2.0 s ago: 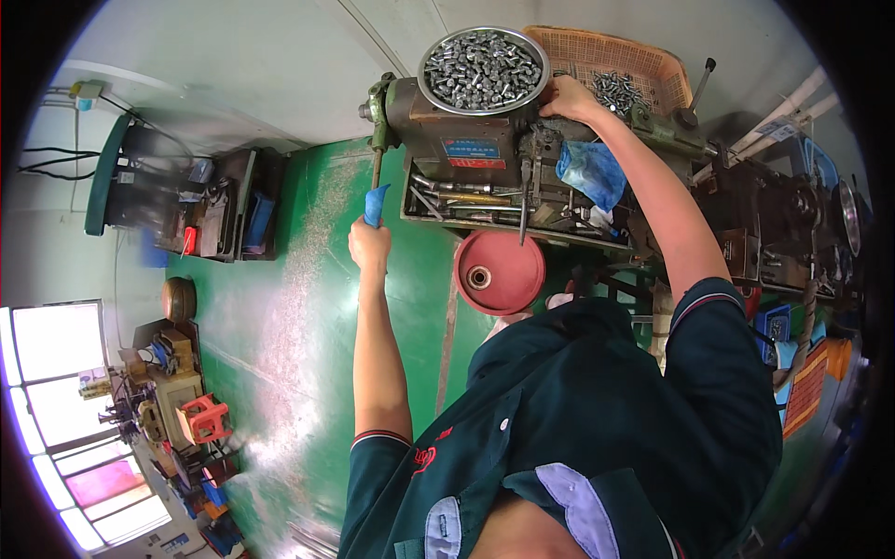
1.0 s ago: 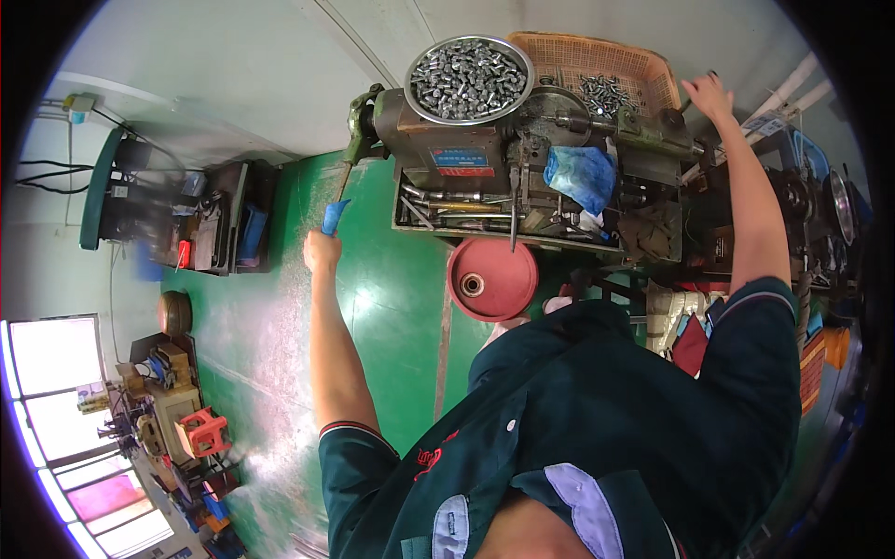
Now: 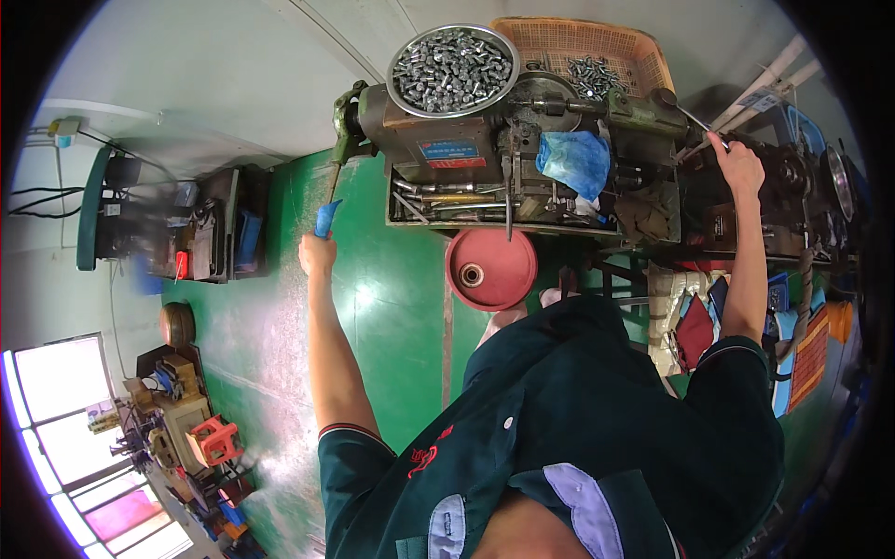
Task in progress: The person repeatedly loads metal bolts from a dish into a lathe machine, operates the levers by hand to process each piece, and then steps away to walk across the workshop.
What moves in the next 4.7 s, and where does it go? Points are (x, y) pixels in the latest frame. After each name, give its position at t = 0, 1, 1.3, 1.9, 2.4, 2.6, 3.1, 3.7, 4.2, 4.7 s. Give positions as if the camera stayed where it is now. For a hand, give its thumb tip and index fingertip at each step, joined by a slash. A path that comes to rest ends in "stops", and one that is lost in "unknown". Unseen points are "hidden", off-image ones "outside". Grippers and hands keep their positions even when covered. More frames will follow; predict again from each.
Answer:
long lever with blue-wrapped handle: (331, 194) (330, 191) (336, 195) (360, 187) (359, 186) (358, 187) (359, 186) (357, 188) (333, 188) (331, 194)
metal lever with black knob: (701, 124) (673, 56) (673, 56) (673, 56) (673, 56) (673, 56) (673, 56) (673, 56) (673, 56) (705, 113)
small metal bolt: (537, 105) (537, 105) (540, 85) (547, 42) hidden hidden hidden hidden hidden hidden
small metal bolt: hidden hidden hidden hidden (493, 71) (494, 61) hidden hidden (538, 104) (538, 104)
left hand: (326, 238)/(326, 233) (327, 236)/(325, 234) (341, 236)/(337, 235) (367, 233)/(362, 229) (366, 232)/(362, 230) (365, 234)/(362, 230) (365, 234)/(362, 229) (362, 233)/(356, 231) (322, 239)/(323, 234) (325, 236)/(323, 233)
right hand: (711, 133)/(732, 148) (548, 83)/(547, 74) (520, 101)/(518, 91) (548, 48)/(552, 42) (503, 68)/(501, 60) (508, 63)/(505, 55) (523, 96)/(523, 89) (517, 102)/(512, 93) (589, 49)/(593, 49) (717, 118)/(734, 121)

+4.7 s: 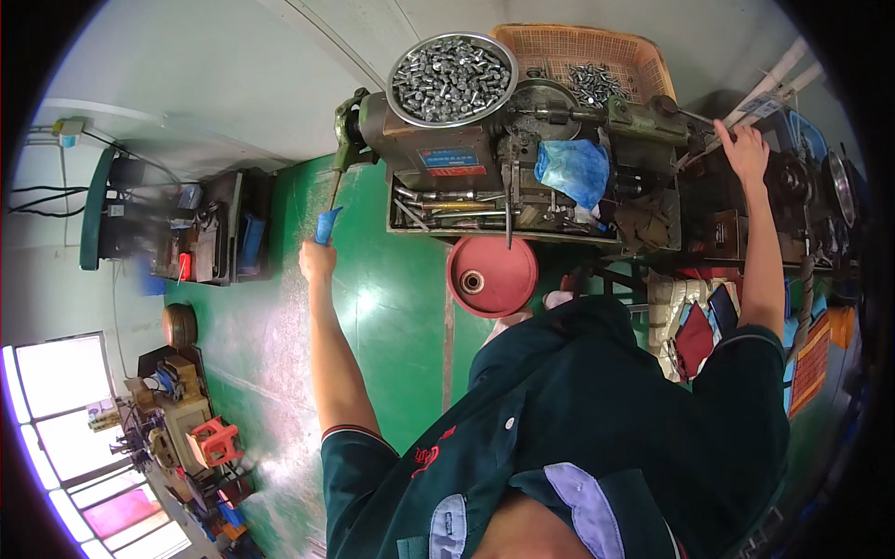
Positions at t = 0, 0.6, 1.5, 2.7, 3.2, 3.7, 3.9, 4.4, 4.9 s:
long lever with blue-wrapped handle: (333, 200) (333, 199) (331, 200) (358, 196) (359, 195) (359, 193) (357, 196) (353, 197) (332, 198)
metal lever with black knob: (705, 120) (703, 133) (701, 123) (671, 62) stops
small metal bolt: (540, 113) (540, 113) (540, 113) (553, 58) hidden hidden hidden hidden hidden
small metal bolt: hidden hidden hidden hidden (488, 75) hidden hidden hidden (537, 113)
left hand: (327, 242)/(325, 239) (327, 241)/(325, 238) (324, 245)/(324, 239) (364, 241)/(361, 238) (365, 240)/(361, 236) (364, 240)/(360, 237) (363, 240)/(360, 238) (356, 242)/(350, 240) (327, 243)/(326, 238)
right hand: (717, 126)/(735, 128) (716, 144)/(736, 158) (716, 127)/(738, 132) (551, 67)/(554, 57) (496, 76)/(494, 65) (523, 100)/(524, 90) (519, 110)/(517, 101) (517, 112)/(512, 103) (630, 56)/(635, 53)

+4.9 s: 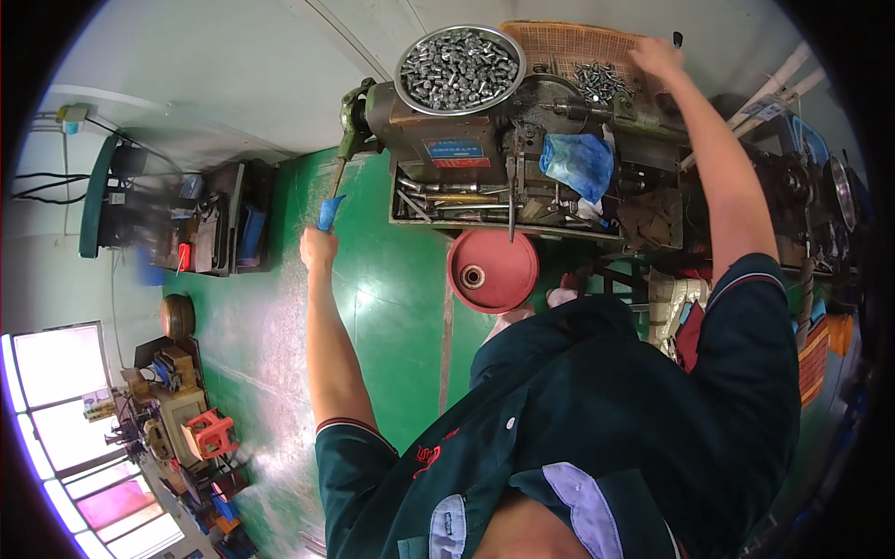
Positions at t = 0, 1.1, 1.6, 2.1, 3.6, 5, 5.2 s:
long lever with blue-wrapped handle: (336, 187) (335, 189) (335, 188) (337, 187) (361, 185) (350, 188) (337, 188)
metal lever with black knob: (674, 60) (707, 134) (705, 133) (678, 63) stops
left hand: (329, 232)/(328, 227) (329, 231)/(328, 227) (327, 233)/(327, 227) (331, 230)/(328, 228) (366, 230)/(362, 227) (348, 232)/(343, 229) (328, 234)/(327, 229)
right hand: (637, 55)/(642, 52) (718, 143)/(737, 160) (718, 146)/(735, 159) (557, 83)/(558, 75) (509, 42)/(511, 39) (525, 104)/(522, 95) (528, 94)/(526, 88)

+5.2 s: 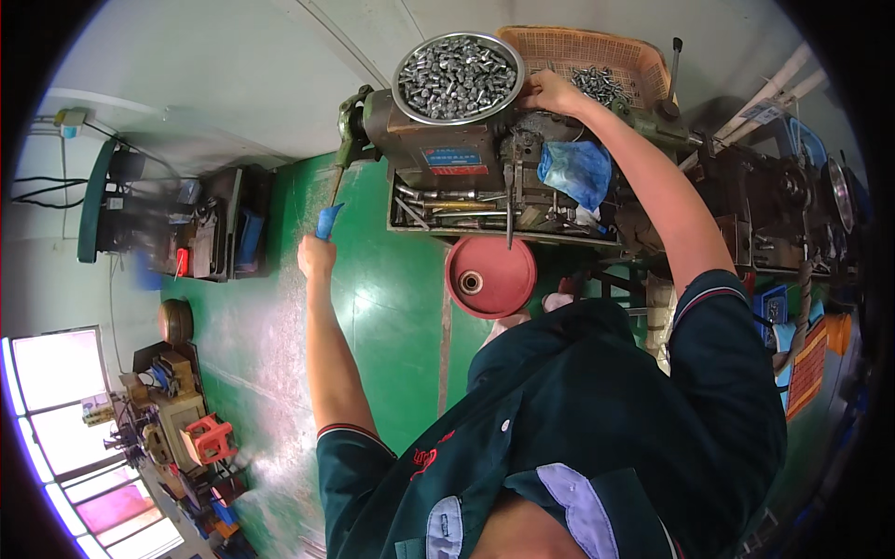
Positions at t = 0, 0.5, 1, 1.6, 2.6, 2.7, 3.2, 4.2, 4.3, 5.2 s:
long lever with blue-wrapped handle: (334, 196) (336, 195) (332, 197) (334, 195) (338, 195) (348, 195) (361, 192) stops
metal lever with black knob: (674, 67) (703, 99) (701, 134) (704, 137) (692, 80) stops
left hand: (326, 242)/(325, 236) (328, 237)/(326, 233) (325, 240)/(324, 233) (327, 238)/(326, 233) (333, 240)/(330, 238) (352, 239)/(347, 237) (367, 236)/(363, 233) stops
right hand: (526, 101)/(523, 94) (699, 86)/(710, 90) (716, 146)/(736, 159) (715, 147)/(734, 162) (529, 107)/(529, 97) (524, 110)/(522, 101) (525, 111)/(521, 103) (484, 75)/(483, 68) (496, 58)/(494, 54) (522, 112)/(515, 101)

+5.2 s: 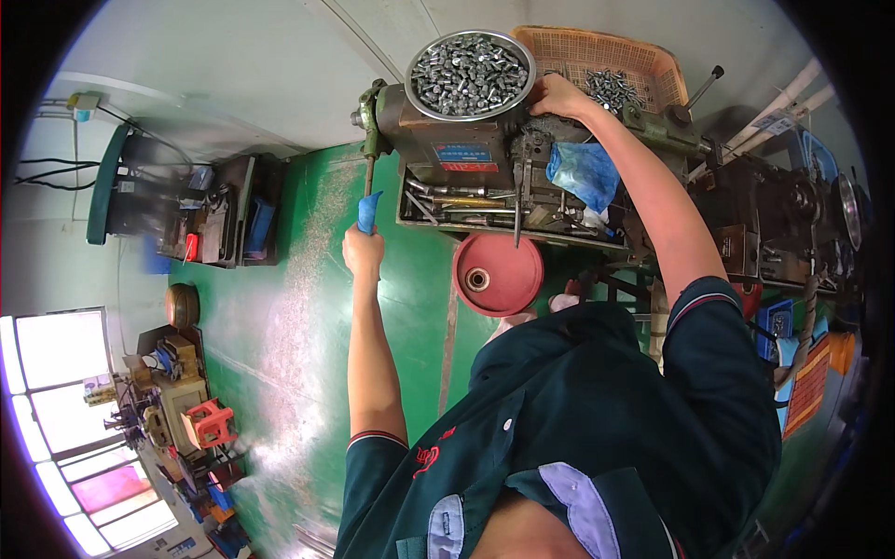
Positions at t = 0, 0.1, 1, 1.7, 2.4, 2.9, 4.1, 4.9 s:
long lever with blue-wrapped handle: (370, 184) (370, 184) (345, 188) (345, 187) (343, 188) (346, 186) (370, 183) (370, 184)
metal lever with black knob: (705, 87) (705, 87) (716, 115) (715, 145) (713, 141) (686, 71) stops
right hand: (534, 112)/(528, 101) (532, 112)/(528, 101) (722, 109)/(733, 110) (730, 157)/(748, 174) (729, 150)/(747, 160) (542, 98)/(543, 91) (505, 75)/(506, 67) (537, 110)/(534, 101)

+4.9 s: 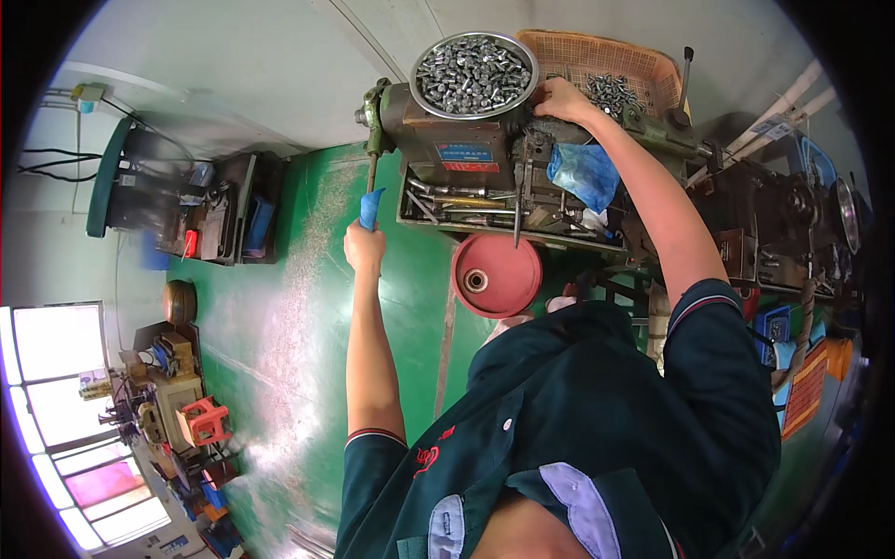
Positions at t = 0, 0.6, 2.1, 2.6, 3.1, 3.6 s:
long lever with blue-wrapped handle: (371, 182) (356, 185) (345, 184) (345, 185) (357, 184) (371, 184)
metal lever with black knob: (685, 75) (685, 75) (711, 145) (710, 146) (697, 85) (697, 85)
left hand: (373, 226)/(369, 225) (348, 228)/(346, 225) (337, 225)/(334, 222) (336, 226)/(334, 223) unknown
right hand: (537, 111)/(535, 103) (533, 112)/(531, 101) (723, 156)/(742, 172) (723, 158)/(741, 171) (572, 91)/(573, 84) (533, 113)/(530, 105)

